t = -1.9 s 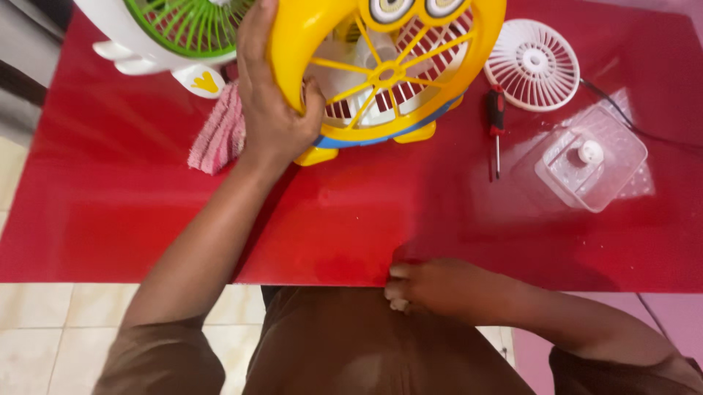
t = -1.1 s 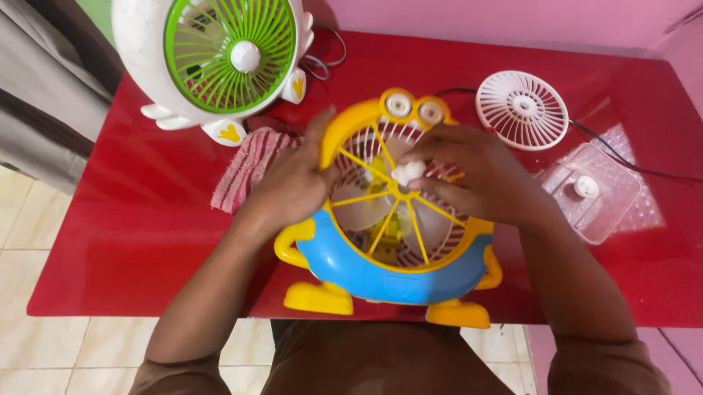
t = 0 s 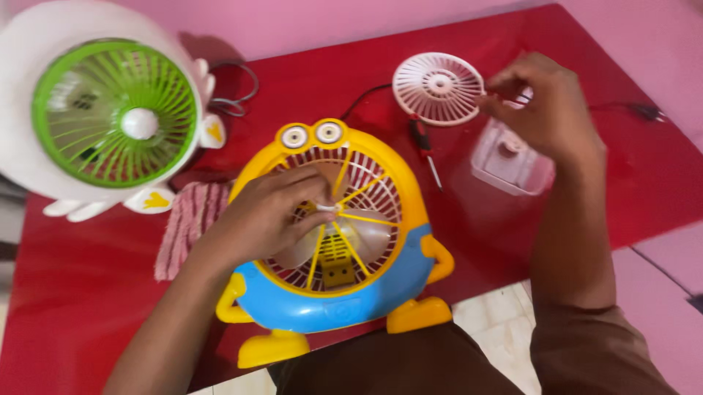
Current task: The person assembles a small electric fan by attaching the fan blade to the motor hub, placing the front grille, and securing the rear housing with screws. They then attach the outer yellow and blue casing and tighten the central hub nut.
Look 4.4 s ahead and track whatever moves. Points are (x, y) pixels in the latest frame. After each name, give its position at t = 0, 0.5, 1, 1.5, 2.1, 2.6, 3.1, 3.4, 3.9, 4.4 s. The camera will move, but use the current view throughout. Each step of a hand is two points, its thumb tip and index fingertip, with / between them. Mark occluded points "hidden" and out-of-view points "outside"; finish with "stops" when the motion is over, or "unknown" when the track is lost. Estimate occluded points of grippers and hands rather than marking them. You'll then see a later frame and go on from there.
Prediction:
small white hub piece: (327, 208) (341, 186) (336, 195) (338, 196) (338, 199) (337, 201) (339, 201) stops
left hand: (332, 220)/(323, 205) (341, 194)/(328, 187) (340, 193)/(332, 186) (344, 194)/(336, 186) (340, 197)/(339, 189) (340, 198)/(338, 188) (341, 198)/(340, 190) (341, 196)/(339, 188) (339, 192)/(336, 184) (341, 194)/(337, 183)
right hand: (479, 111)/(493, 91) (512, 175)/(521, 168) (509, 181)/(527, 178) (405, 181)/(395, 163) (359, 195)/(355, 180) (355, 203)/(357, 182) (360, 199)/(355, 183) (374, 183)/(369, 164) (508, 138)/(520, 117) (491, 138)/(511, 128)

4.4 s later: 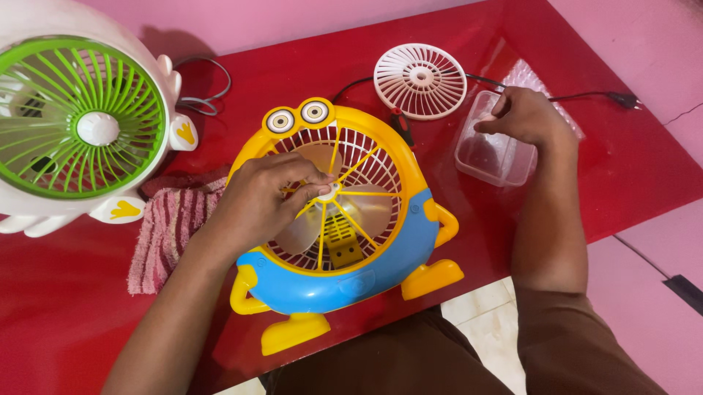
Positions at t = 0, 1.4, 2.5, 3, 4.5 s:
small white hub piece: (327, 193) (301, 204) (319, 199) stops
red and black screwdriver: (404, 131) (404, 131) (404, 131) (407, 122) (340, 94)
left hand: (328, 192)/(324, 181) (323, 182)/(320, 167) (294, 175)/(290, 164) (313, 191)/(309, 179) (319, 201)/(314, 189)
right hand: (480, 131)/(500, 121) (408, 162)/(404, 146) (400, 127)/(415, 116) (399, 135)/(402, 106) (355, 119)/(366, 53)

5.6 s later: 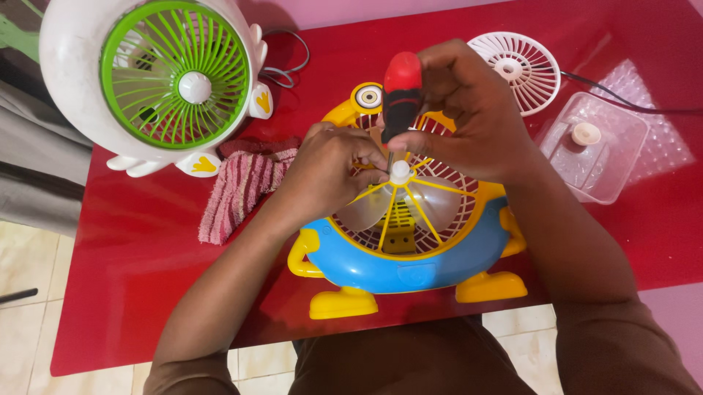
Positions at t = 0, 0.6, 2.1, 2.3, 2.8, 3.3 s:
left hand: (385, 182)/(383, 172) (406, 171)/(382, 157) (401, 163)/(390, 143) (400, 168)/(385, 144) (399, 166)/(383, 152) (392, 164)/(382, 154)
right hand: (397, 146)/(413, 81) (390, 157)/(392, 107) (395, 153)/(384, 112) (389, 154)/(391, 109) (383, 159)/(386, 120) (382, 159)/(384, 117)

